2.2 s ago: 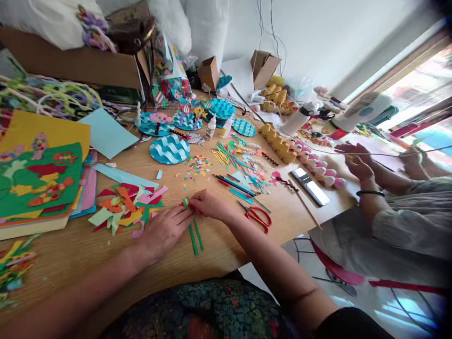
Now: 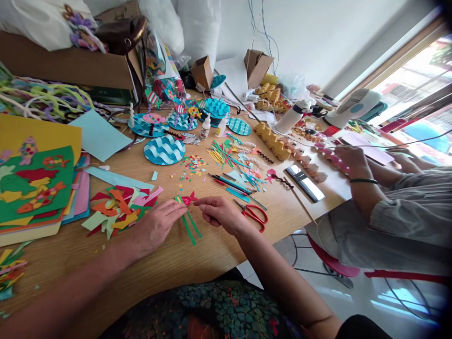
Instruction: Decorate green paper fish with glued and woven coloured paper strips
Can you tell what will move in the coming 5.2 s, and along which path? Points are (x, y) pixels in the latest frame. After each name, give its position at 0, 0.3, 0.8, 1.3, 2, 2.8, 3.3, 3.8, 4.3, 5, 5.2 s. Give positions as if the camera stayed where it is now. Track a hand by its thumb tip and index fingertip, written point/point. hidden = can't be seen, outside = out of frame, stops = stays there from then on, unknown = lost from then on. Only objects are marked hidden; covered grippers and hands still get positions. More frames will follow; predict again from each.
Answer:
left hand: (173, 214)/(188, 209) (169, 215)/(186, 208) (170, 217)/(187, 209) (168, 216)/(185, 210) (178, 195)/(184, 193) (179, 196)/(185, 196) (177, 198)/(180, 195) (156, 204)/(161, 203) (165, 216)/(176, 212) (162, 213)/(173, 211) (161, 214)/(172, 211)
right hand: (198, 207)/(190, 206) (192, 206)/(182, 206) (186, 206)/(178, 208) (185, 206)/(179, 210) (190, 214)/(180, 216) (192, 218)/(185, 221) (229, 191)/(227, 195) (237, 186)/(234, 188) (233, 172)/(231, 173) (225, 157)/(223, 158) (227, 156)/(224, 157)

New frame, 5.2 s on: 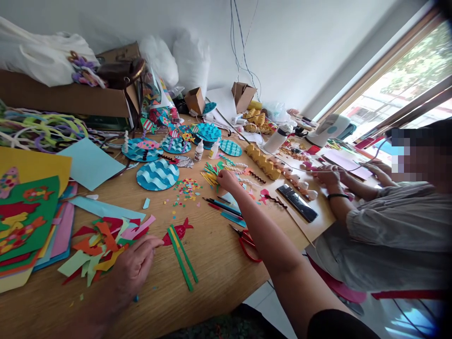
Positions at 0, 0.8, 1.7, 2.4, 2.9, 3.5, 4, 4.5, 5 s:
short yellow paper strip: hidden hidden (213, 173) (203, 186) (194, 217) (187, 241) (186, 246) (186, 246) (181, 230)
thin yellow paper strip: hidden hidden hidden (225, 177) (208, 186) hidden hidden hidden hidden
left hand: (152, 249)/(164, 245) (147, 250)/(158, 246) (211, 178)/(211, 175) (205, 178)/(199, 182) (193, 209)/(185, 212) (184, 230)/(176, 236) (181, 234)/(173, 242) (180, 235)/(173, 242) (177, 222)/(170, 228)
right hand: (220, 178)/(217, 180) (223, 180)/(222, 180) (220, 182)/(222, 181) (228, 182)/(227, 185) (217, 191)/(213, 193) (224, 172)/(222, 175) (224, 165)/(224, 161) (228, 167)/(219, 167) (219, 181)/(216, 183)

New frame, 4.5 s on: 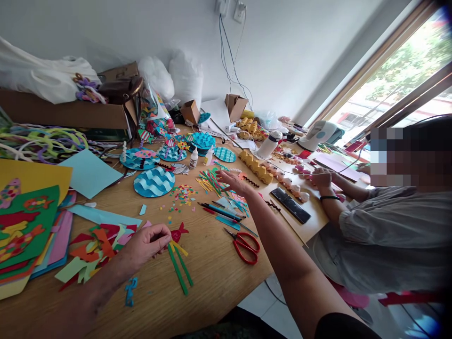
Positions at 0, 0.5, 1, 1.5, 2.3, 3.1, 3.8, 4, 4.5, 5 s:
short yellow paper strip: (180, 249) (176, 233) (174, 243) (175, 237) stops
left hand: (175, 238)/(168, 245) (171, 225)/(165, 231) (178, 223)/(173, 228) (175, 227)/(171, 233) (170, 228)/(169, 231) (170, 228)/(169, 233) (170, 228)/(169, 232) (170, 228)/(169, 232) (168, 226)/(170, 228) (166, 260)/(180, 254)
right hand: (221, 172)/(213, 173) (212, 186)/(209, 187) (185, 236)/(181, 237) (183, 243)/(181, 245) (180, 247)/(181, 250) (180, 249)/(180, 252) (180, 250)/(181, 253) (180, 250)/(181, 253) (179, 255)/(179, 255) (185, 234)/(183, 242)

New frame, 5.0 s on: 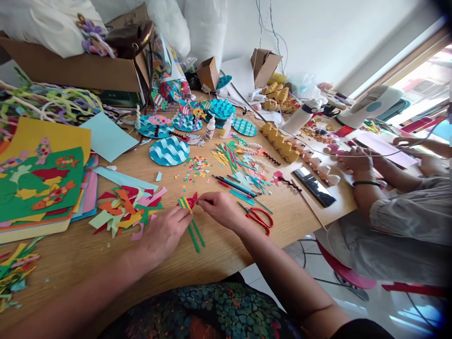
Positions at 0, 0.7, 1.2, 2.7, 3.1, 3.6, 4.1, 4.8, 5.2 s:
left hand: (180, 222)/(193, 219) (184, 228)/(195, 220) (184, 229)/(195, 222) (164, 216)/(180, 211) (172, 224)/(191, 220) (178, 224)/(193, 224) (174, 221)/(194, 220) (169, 213)/(189, 209) (178, 217)/(191, 219)
right hand: (199, 202)/(197, 209) (188, 197)/(187, 204) (187, 196)/(187, 202) (217, 213)/(213, 217) (206, 250)/(204, 245) (206, 243)/(207, 247) (207, 244)/(205, 245) (217, 238)/(207, 230) (203, 247)/(201, 245)

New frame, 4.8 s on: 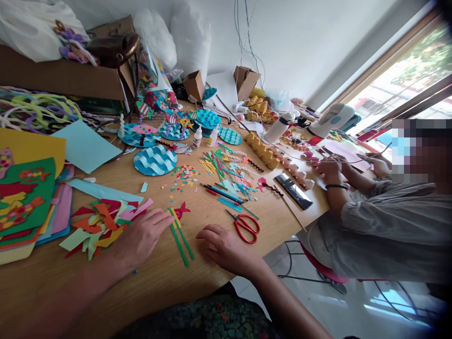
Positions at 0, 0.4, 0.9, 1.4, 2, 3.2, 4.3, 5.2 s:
narrow green paper strip: (184, 238) (184, 238) (182, 241) (190, 236) (189, 233) (188, 237) (189, 232) (191, 228)
left hand: (155, 227)/(176, 221) (165, 232)/(179, 232) (171, 230)/(181, 229) (178, 230)/(185, 228) (184, 228)/(184, 234) (166, 231)/(178, 228) (165, 232)/(178, 230) (172, 218)/(171, 228)
right hand: (206, 250)/(196, 243) (192, 262)/(190, 259) (194, 247)/(192, 251) (201, 230)/(200, 234) (193, 233)/(193, 232) (199, 237)/(194, 241) (204, 234)/(201, 239) (202, 230)/(199, 233)

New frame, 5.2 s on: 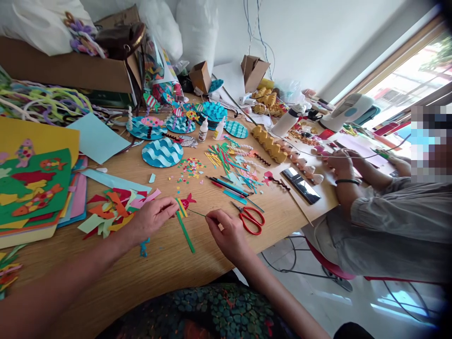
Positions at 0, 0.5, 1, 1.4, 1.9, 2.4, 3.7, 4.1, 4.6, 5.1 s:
narrow green paper strip: (198, 214) (195, 213) (190, 202) (188, 203) (186, 203) stops
left hand: (179, 206)/(178, 215) (190, 203)/(181, 213) (187, 194)/(182, 198) (183, 195)/(180, 198) (179, 194)/(178, 199) (179, 195)/(178, 198) (179, 194)/(180, 197) (179, 194)/(179, 199) (177, 190)/(178, 193) (180, 225)/(191, 219)
right hand: (208, 218)/(205, 221) (203, 222)/(199, 223) (197, 217)/(193, 219) (193, 218)/(194, 220) (192, 218)/(192, 220) (192, 218)/(192, 220) (191, 219)/(191, 223) (191, 230)/(192, 228) (199, 216)/(193, 219) (189, 201)/(187, 207)

